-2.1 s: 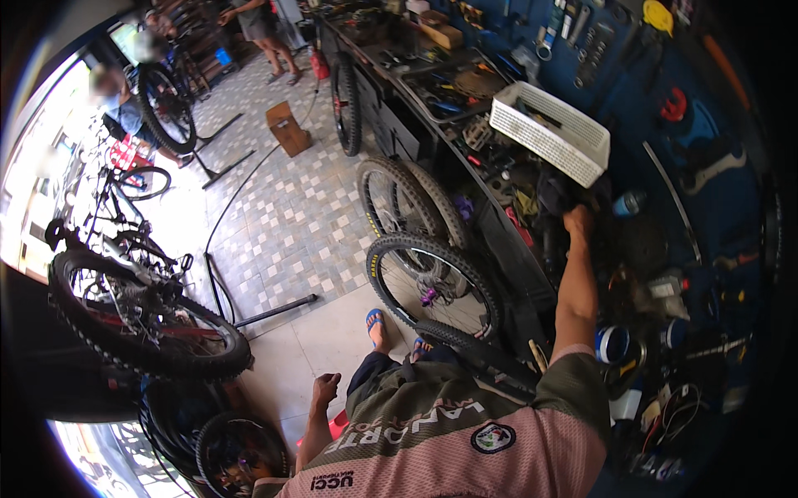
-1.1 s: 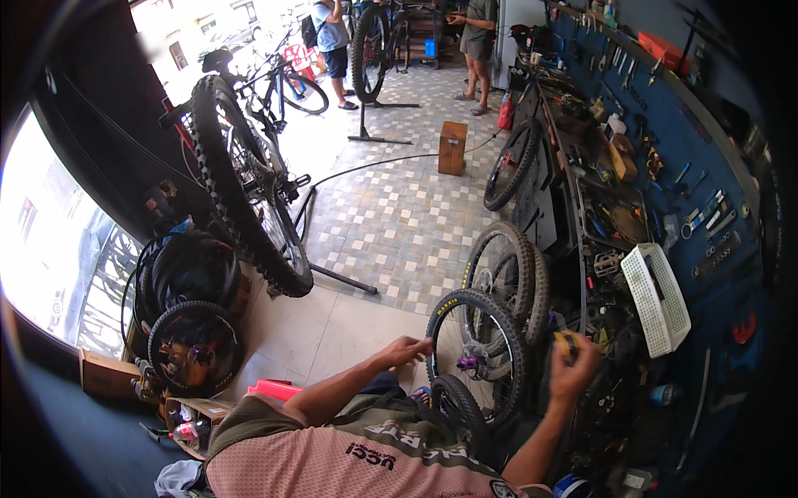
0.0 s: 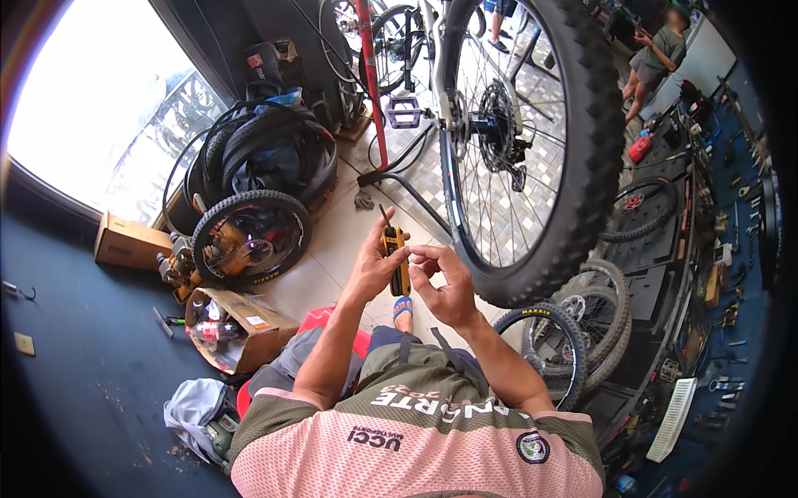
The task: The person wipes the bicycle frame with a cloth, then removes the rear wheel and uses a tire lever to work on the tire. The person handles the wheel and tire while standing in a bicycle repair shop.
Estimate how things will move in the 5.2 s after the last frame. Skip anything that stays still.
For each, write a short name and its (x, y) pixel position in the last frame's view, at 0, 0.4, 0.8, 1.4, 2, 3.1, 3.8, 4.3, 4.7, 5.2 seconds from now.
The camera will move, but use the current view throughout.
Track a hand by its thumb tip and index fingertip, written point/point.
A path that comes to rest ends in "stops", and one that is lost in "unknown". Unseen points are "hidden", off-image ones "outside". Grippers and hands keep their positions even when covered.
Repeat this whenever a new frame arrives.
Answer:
yellow folding hex key set: (397, 259) (389, 231) (387, 181) (393, 167) (385, 183) (402, 269) (397, 259) (398, 204) (400, 157) (411, 162)
left hand: (409, 248)/(392, 211) (392, 194)/(389, 182) (408, 133)/(418, 138) (416, 123)/(426, 134) (375, 143)/(393, 144) (422, 233)/(425, 241) (412, 233)/(404, 228) (410, 159)/(403, 166) (410, 114)/(403, 124) (418, 121)/(415, 133)
right hand: (415, 273)/(417, 254) (551, 325)/(572, 298) (588, 243)/(619, 214) (593, 239)/(620, 211) (495, 269)/(514, 256) (424, 267)/(435, 257) (416, 266)/(426, 260) (585, 312)/(628, 289) (560, 254)/(597, 220) (568, 250)/(600, 218)

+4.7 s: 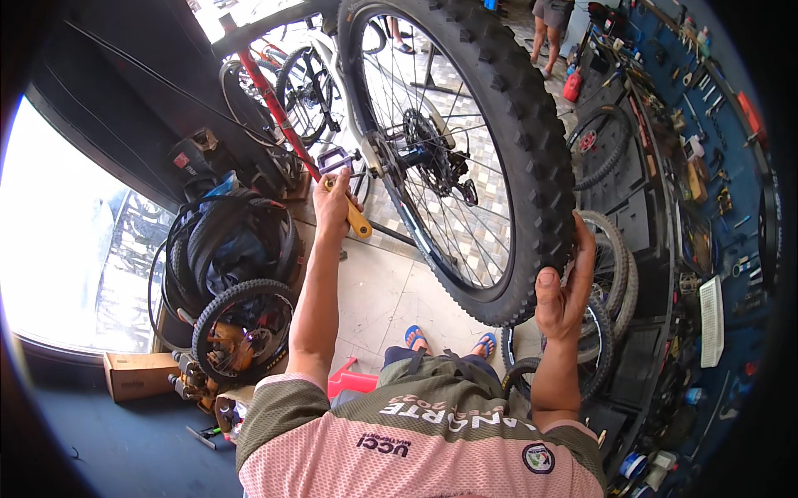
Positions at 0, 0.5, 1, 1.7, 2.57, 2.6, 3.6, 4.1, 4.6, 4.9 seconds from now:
yellow folding hex key set: (353, 215) (365, 216) (354, 223) (348, 226) (343, 167) (344, 169) (368, 216) (341, 156) (375, 208) (366, 219)
left hand: (345, 169)/(343, 181) (356, 173)/(358, 185) (361, 181)/(359, 193) (365, 180)/(361, 188) (349, 144)/(348, 140) (351, 151)/(347, 143) (366, 226)/(370, 204) (344, 163)/(349, 155) (364, 185)/(351, 180) (366, 185)/(363, 192)
right hand: (544, 272)/(570, 215) (551, 265)/(572, 211) (554, 263)/(573, 209) (558, 247)/(573, 193) (539, 269)/(558, 213) (539, 268)/(558, 212) (542, 257)/(560, 203) (541, 259)/(561, 206) (509, 261)/(553, 185) (509, 243)/(542, 163)

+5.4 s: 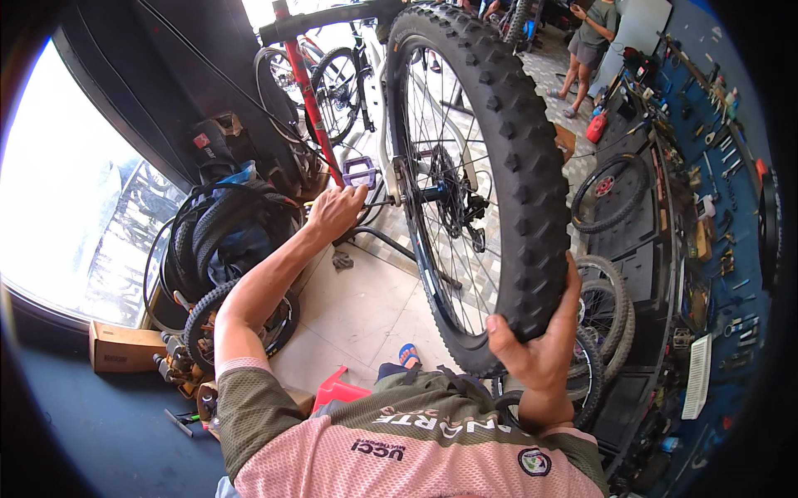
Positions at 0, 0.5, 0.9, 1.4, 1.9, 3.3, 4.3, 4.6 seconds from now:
yellow folding hex key set: (369, 228) (354, 214) (363, 204) (350, 216) (370, 231) (363, 229) (360, 235) (356, 233)
left hand: (355, 205)/(358, 192) (365, 223)/(353, 201) (352, 200)/(356, 189) (361, 215)/(356, 203) (365, 207)/(379, 218) (392, 218)/(392, 234) (401, 223)/(395, 234) (401, 219)/(396, 231)
right hand: (497, 319)/(562, 246) (496, 326)/(551, 250) (492, 327)/(548, 252) (487, 331)/(544, 256) (512, 330)/(563, 247) (345, 223)/(373, 227) (359, 227)/(373, 233) (361, 236)/(370, 228)

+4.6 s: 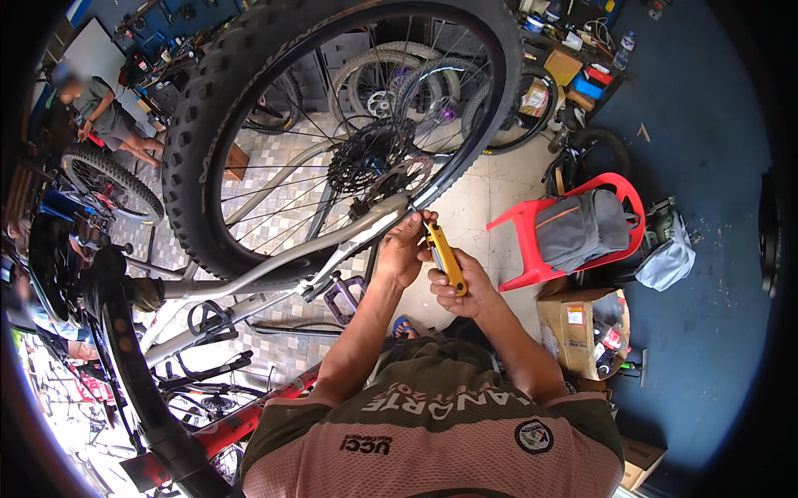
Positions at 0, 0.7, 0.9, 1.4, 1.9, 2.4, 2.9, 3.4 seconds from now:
yellow folding hex key set: (445, 258) (442, 253) (448, 253) (446, 252) (439, 241) (438, 238) (444, 256) (439, 244)
left hand: (413, 213)/(427, 216) (415, 213)/(429, 215) (414, 213)/(427, 216) (417, 214)/(436, 214) (329, 194)/(280, 174) (319, 121)/(294, 106) (306, 122)/(288, 114) (297, 123)/(281, 112)
right hand: (449, 246)/(430, 248) (444, 259)/(446, 238) (461, 243)/(443, 243) (453, 254)/(445, 245) (446, 259)/(451, 233) (443, 252)/(446, 228) (443, 242)/(415, 247) (430, 258)/(442, 222)

